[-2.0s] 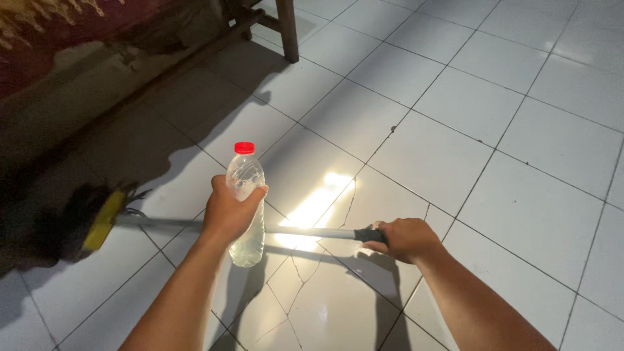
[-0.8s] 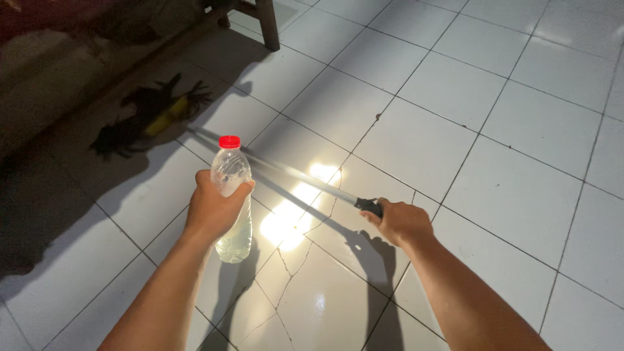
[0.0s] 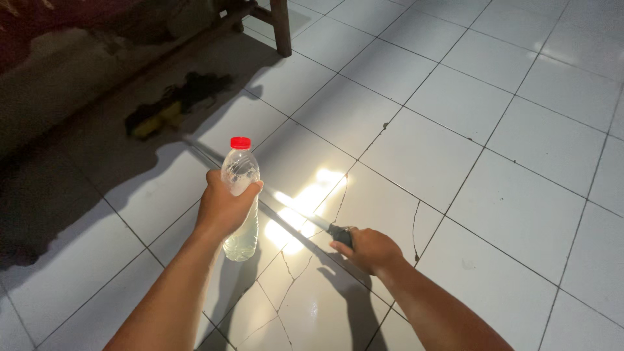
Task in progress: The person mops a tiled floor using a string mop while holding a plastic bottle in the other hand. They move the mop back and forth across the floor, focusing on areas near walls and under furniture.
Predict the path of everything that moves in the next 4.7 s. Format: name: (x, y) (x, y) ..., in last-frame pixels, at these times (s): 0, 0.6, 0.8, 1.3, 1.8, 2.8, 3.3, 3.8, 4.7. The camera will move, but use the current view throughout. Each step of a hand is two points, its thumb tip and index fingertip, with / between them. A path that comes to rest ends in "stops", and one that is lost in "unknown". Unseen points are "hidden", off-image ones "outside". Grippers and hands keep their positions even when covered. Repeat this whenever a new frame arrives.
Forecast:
string mop with yellow head and gray handle: (215, 158) (258, 129) (288, 103) (185, 176) (255, 145) (178, 186) (296, 107) (182, 200) (171, 131)
clear plastic bottle with red cap: (241, 198) (213, 189) (214, 182) (236, 180) (235, 183) (240, 184) (247, 186) (245, 197) (245, 173)
left hand: (259, 185)/(227, 178) (232, 177)/(199, 169) (234, 170)/(202, 164) (254, 167)/(224, 160) (253, 170)/(221, 166) (259, 174)/(227, 165) (265, 178)/(234, 167) (262, 185)/(231, 174) (263, 177)/(235, 162)
right hand: (332, 243)/(346, 235) (354, 198)/(379, 213) (353, 183)/(369, 204) (323, 234)/(339, 226) (366, 203)/(389, 206) (343, 221)/(360, 206) (346, 188)/(363, 199) (296, 237)/(312, 228) (298, 199)/(319, 190)

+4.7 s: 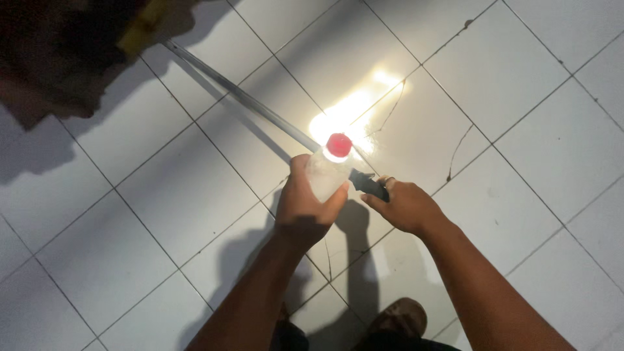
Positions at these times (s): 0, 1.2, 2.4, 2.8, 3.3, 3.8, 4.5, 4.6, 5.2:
string mop with yellow head and gray handle: (239, 95) (475, 248) (338, 246) (276, 213) (342, 114) (253, 141) (279, 128) (264, 130) (222, 185)
clear plastic bottle with red cap: (325, 175) (315, 333) (221, 315) (185, 289) (196, 262) (180, 242) (123, 293) (126, 288) (84, 283)
left hand: (344, 187)/(313, 159) (351, 334)/(290, 302) (249, 309)/(206, 283) (200, 271)/(174, 243) (206, 265)/(183, 236) (198, 231)/(170, 220) (130, 279)/(98, 272) (137, 277)/(97, 270) (82, 260)/(76, 239)
right hand: (363, 198)/(381, 185) outside (444, 321)/(444, 300) (347, 276)/(353, 258) (429, 176)/(441, 175) (327, 210)/(320, 193) (358, 176)/(375, 178) (327, 194)/(337, 190) (327, 225)/(348, 221)

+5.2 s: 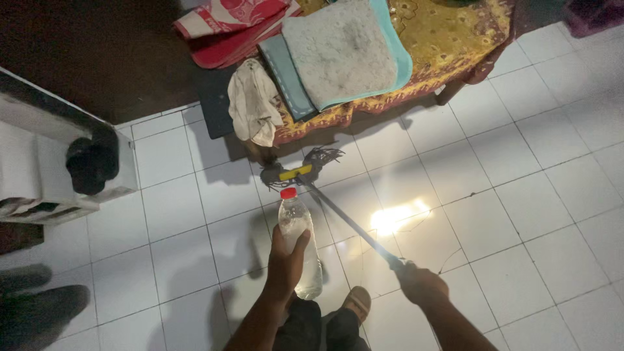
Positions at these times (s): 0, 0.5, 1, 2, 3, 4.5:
string mop with yellow head and gray handle: (340, 214) (395, 207) (339, 231) (345, 245) (368, 249) (379, 251)
clear plastic bottle with red cap: (297, 242) (309, 245) (320, 257) (310, 282) (312, 296) (337, 254)
left hand: (307, 233)/(296, 219) (329, 239)/(301, 226) (340, 252)/(317, 242) (330, 281)/(305, 267) (332, 295)/(307, 278) (337, 280)/(321, 254)
right hand: (398, 269)/(409, 273) (435, 265)/(445, 279) (390, 287)/(388, 280) (384, 310)/(391, 315) (395, 313)/(409, 323) (406, 290)/(408, 282)

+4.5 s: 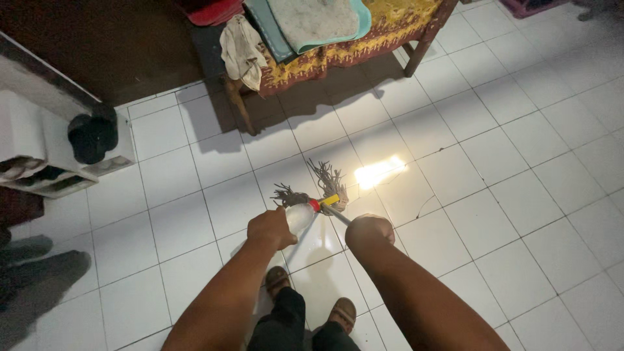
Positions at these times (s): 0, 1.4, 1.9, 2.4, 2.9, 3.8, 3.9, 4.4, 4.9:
string mop with yellow head and gray handle: (336, 214) (322, 238) (363, 211) (366, 203) (344, 204) (363, 213) (362, 214) (313, 248) (360, 225)
clear plastic bottle with red cap: (295, 218) (296, 258) (289, 260) (286, 261) (276, 270) (284, 274) (286, 273) (282, 274) (268, 289)
left hand: (295, 241)/(280, 220) (314, 257)/(292, 248) (307, 262)/(281, 250) (305, 262)/(283, 252) (295, 270)/(275, 263) (302, 274)/(281, 266) (305, 274)/(284, 264) (298, 275)/(277, 264) (285, 289)/(264, 281)
right hand: (363, 246)/(366, 240) (364, 286)/(362, 280) (403, 226)/(398, 221) (379, 196)/(389, 199) (350, 202)/(353, 198) (377, 207)/(381, 209) (372, 210)/(376, 211) (323, 251)/(327, 251) (387, 189)/(398, 183)

